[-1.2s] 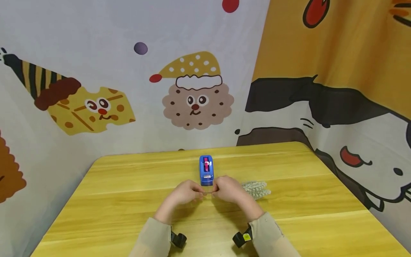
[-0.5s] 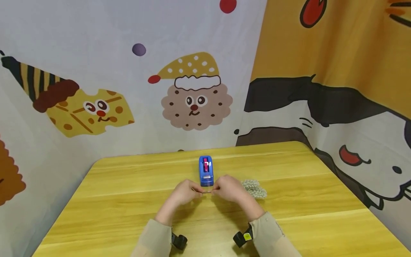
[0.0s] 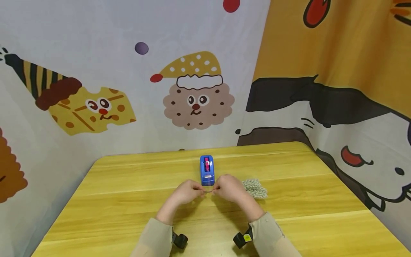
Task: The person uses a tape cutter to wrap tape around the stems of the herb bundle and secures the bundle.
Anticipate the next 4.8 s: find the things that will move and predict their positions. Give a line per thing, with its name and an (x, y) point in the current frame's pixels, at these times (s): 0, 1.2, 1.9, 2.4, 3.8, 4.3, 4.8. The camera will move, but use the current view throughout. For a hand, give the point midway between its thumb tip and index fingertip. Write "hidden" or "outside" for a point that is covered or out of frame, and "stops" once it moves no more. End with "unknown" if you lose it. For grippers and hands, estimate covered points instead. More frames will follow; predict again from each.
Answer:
right hand: (214, 195) (213, 192) (213, 190) (212, 190) (212, 186) stops

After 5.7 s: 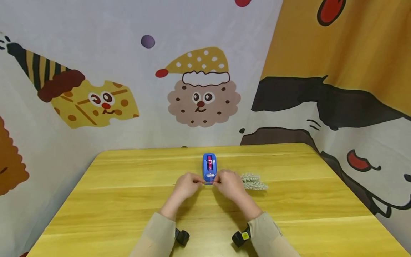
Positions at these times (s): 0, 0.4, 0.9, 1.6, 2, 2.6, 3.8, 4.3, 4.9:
left hand: (204, 185) (204, 185) (204, 186) (202, 174) (204, 161) stops

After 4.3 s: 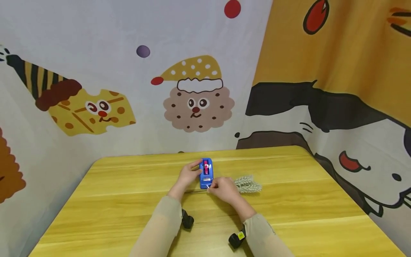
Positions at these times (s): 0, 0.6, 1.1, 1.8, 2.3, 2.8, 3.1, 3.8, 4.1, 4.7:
left hand: (203, 165) (203, 166) (200, 185) stops

